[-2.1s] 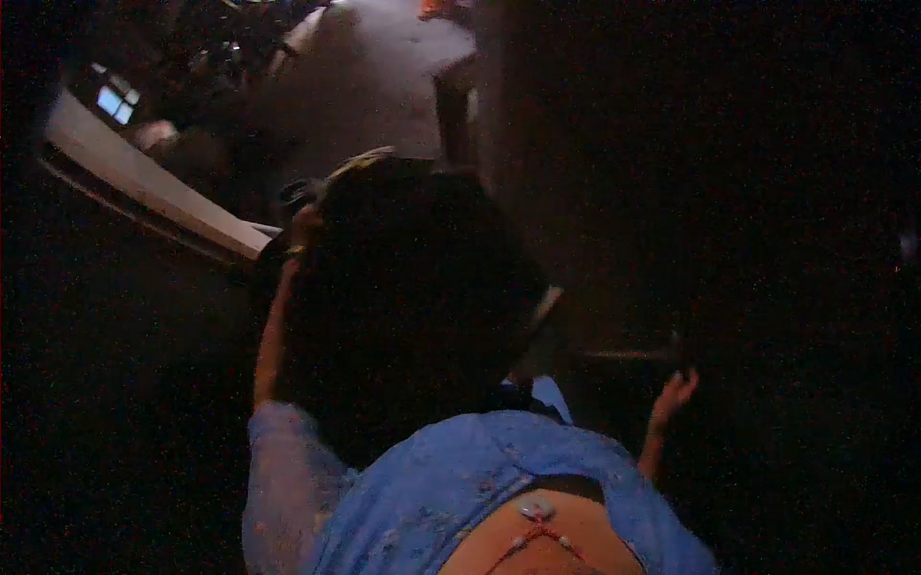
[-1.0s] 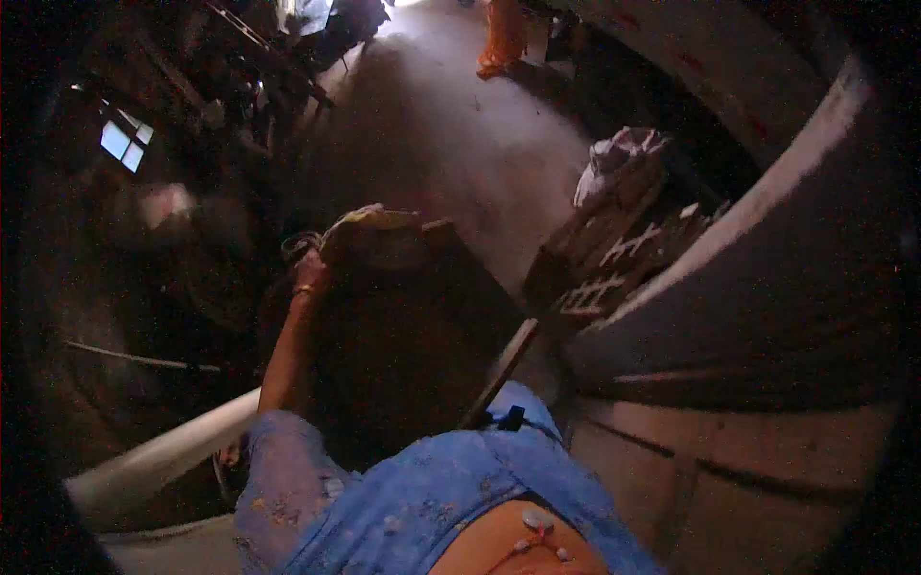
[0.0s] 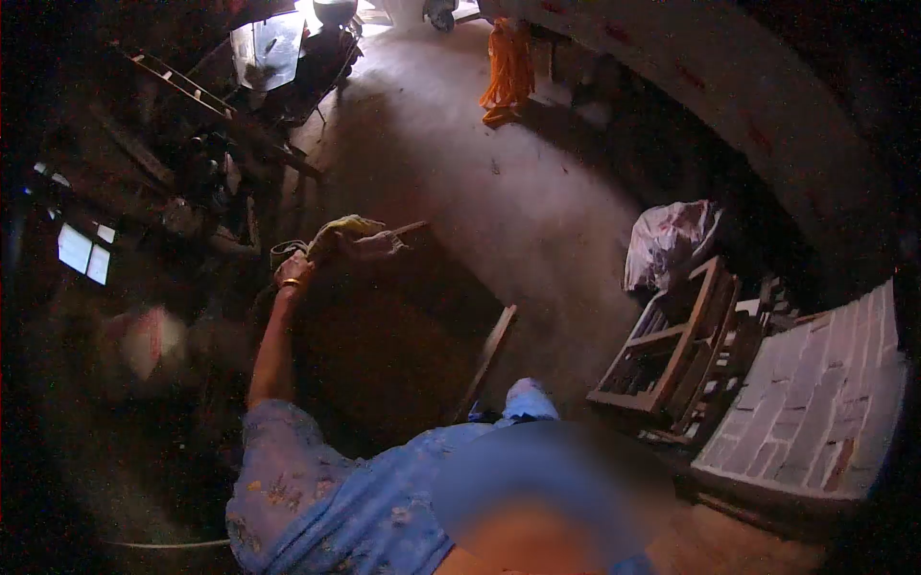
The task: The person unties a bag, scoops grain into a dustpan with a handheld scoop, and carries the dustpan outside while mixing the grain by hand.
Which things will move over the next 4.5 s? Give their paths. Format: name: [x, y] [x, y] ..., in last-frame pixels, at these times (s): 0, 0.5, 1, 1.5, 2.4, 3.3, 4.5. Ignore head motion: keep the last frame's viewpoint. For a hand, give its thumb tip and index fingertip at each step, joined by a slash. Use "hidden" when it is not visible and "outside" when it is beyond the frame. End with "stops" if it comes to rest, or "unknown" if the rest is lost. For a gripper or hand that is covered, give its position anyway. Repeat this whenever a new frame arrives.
large gray dustpan with grain: [386, 342] [399, 264] [382, 217] [401, 131] [420, 35] outside outside
yellow and gray cloth bundle: [343, 239] [338, 177] [334, 150] [373, 92] [410, 14] outside outside
left hand: [311, 263]/[299, 260] [310, 202]/[304, 203] [314, 167]/[307, 172] [355, 100]/[350, 103] [402, 15]/[395, 18] outside outside
right hand: [615, 452]/[612, 451] [424, 221]/[420, 222] [414, 240]/[408, 243] [430, 163]/[430, 167] [426, 54]/[424, 57] [450, 11]/[449, 13] outside

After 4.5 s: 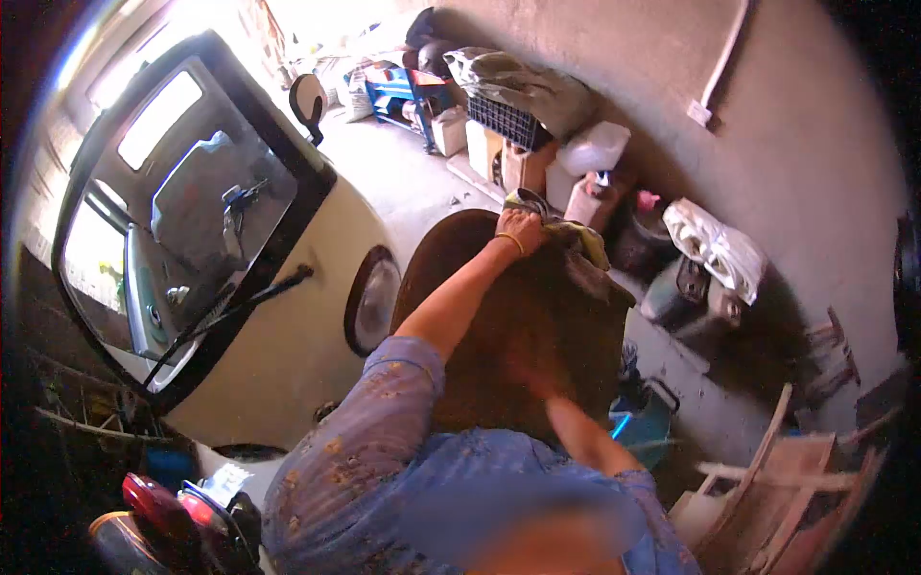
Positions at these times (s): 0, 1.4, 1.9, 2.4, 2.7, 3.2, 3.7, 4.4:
large gray dustpan with grain: [515, 328] [388, 83] [344, 77] [310, 73] [290, 71] [260, 83] [236, 88] [214, 90]
yellow and gray cloth bundle: [561, 233] [367, 54] [324, 58] [292, 62] [268, 65] [239, 82] [213, 103] [191, 109]
left hand: [544, 233]/[531, 225] [358, 56]/[350, 62] [317, 59]/[310, 65] [286, 63]/[281, 68] [263, 66]/[257, 73] [236, 84]/[233, 90] [210, 103]/[207, 109] [193, 108]/[192, 113]
right hand: [490, 369]/[487, 356] [393, 125]/[391, 129] [350, 66]/[351, 69] [322, 68]/[320, 73] [285, 59]/[284, 63] [274, 76]/[268, 85] [249, 77]/[251, 76] [222, 78]/[224, 77]

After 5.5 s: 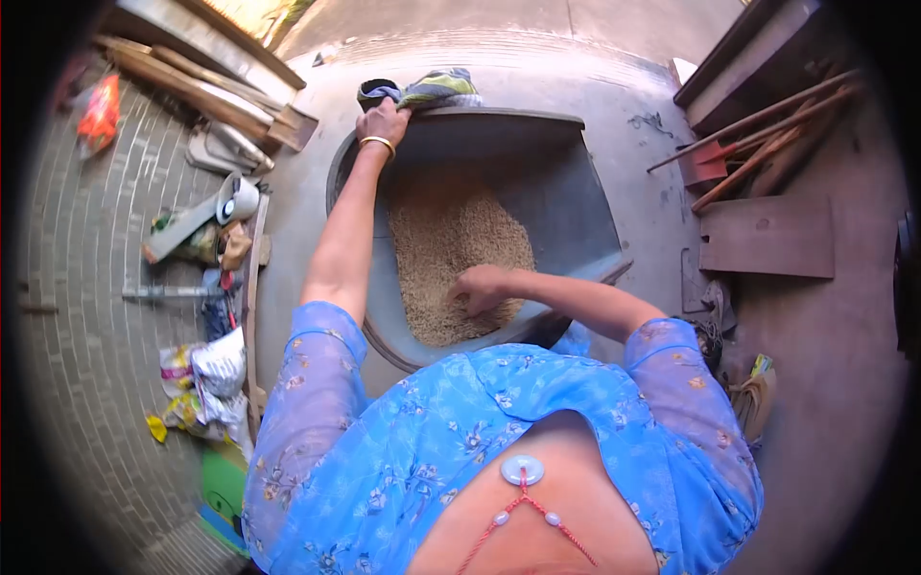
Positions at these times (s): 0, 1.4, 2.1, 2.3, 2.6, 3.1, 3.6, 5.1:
large gray dustpan with grain: [472, 237] outside outside outside outside [753, 27] [789, 59] [860, 146]
yellow and gray cloth bundle: [420, 92] outside outside outside outside [772, 23] [803, 65] [870, 151]
left hand: [409, 108]/[391, 111] outside outside outside outside [770, 19]/[766, 16] [801, 61]/[798, 58] [869, 149]/[868, 145]
right hand: [473, 309]/[451, 298] outside outside outside outside [752, 22]/[752, 21] [780, 50]/[779, 53] [854, 137]/[853, 140]

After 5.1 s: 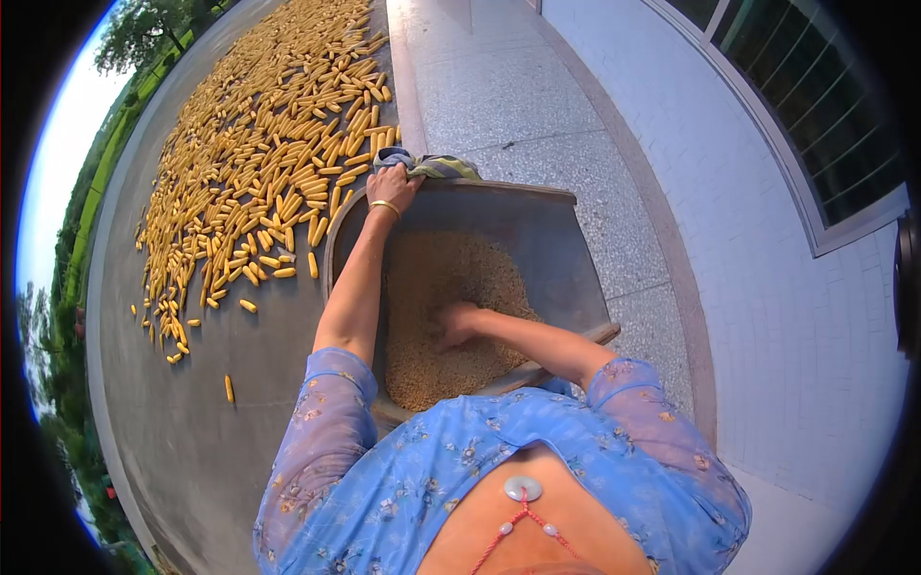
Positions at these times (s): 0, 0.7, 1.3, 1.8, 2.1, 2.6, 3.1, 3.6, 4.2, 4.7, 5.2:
large gray dustpan with grain: [463, 290] [437, 81] [415, 10] outside outside outside outside outside outside stops
yellow and gray cloth bundle: [426, 167] [398, 27] outside outside outside outside outside outside outside stops
left hand: [421, 177]/[401, 178] [394, 29]/[382, 36] outside outside outside outside outside outside outside stops
right hand: [447, 345]/[446, 320] [434, 96]/[436, 94] outside/[394, 5] outside outside outside outside outside outside outside outside

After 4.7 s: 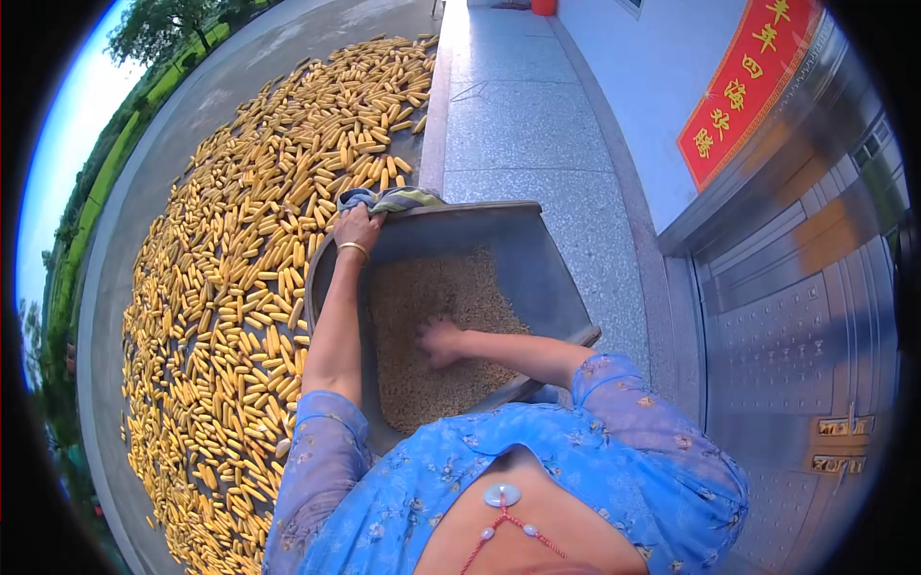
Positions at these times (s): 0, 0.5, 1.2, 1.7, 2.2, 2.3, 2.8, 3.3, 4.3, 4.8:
large gray dustpan with grain: [449, 316] [444, 133] [469, 31] [469, 3] outside outside outside outside outside outside
yellow and gray cloth bundle: [390, 201] [412, 65] outside outside outside outside outside outside outside outside
left hand: [384, 210]/[367, 214] [412, 71]/[398, 74] [444, 0]/[435, 3] outside outside outside outside outside outside outside
right hand: [432, 368]/[420, 345] [461, 152]/[450, 142] [463, 50]/[456, 52] [458, 7]/[456, 5] outside outside outside outside outside outside

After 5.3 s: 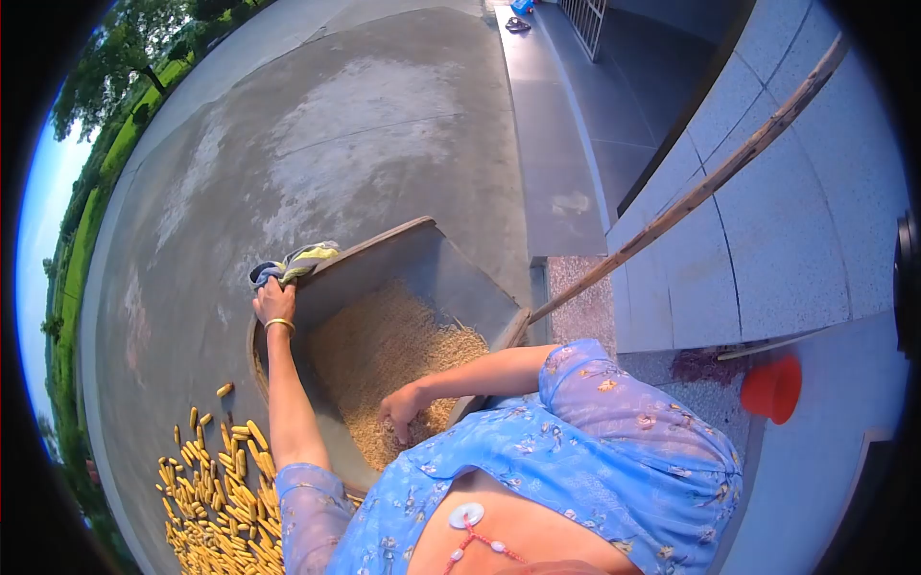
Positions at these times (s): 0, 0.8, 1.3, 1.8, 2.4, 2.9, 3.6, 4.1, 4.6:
large gray dustpan with grain: [381, 348] [481, 86] [551, 51] [607, 15] [650, 7] [667, 6] [698, 7] [723, 21] [746, 32]
yellow and gray cloth bundle: [295, 264] [464, 32] [552, 15] outside outside outside outside [730, 13] [751, 24]
left hand: [291, 283]/[278, 283] [459, 35]/[448, 35] [550, 16]/[542, 13] outside outside outside outside [728, 12]/[725, 10] [750, 24]/[747, 22]
right hand: [402, 438]/[387, 427] [463, 113]/[447, 112] [534, 44]/[534, 45] [589, 18]/[580, 20] [632, 6]/[632, 6] outside [696, 1]/[695, 2] [716, 14]/[713, 18] [744, 30]/[744, 32]

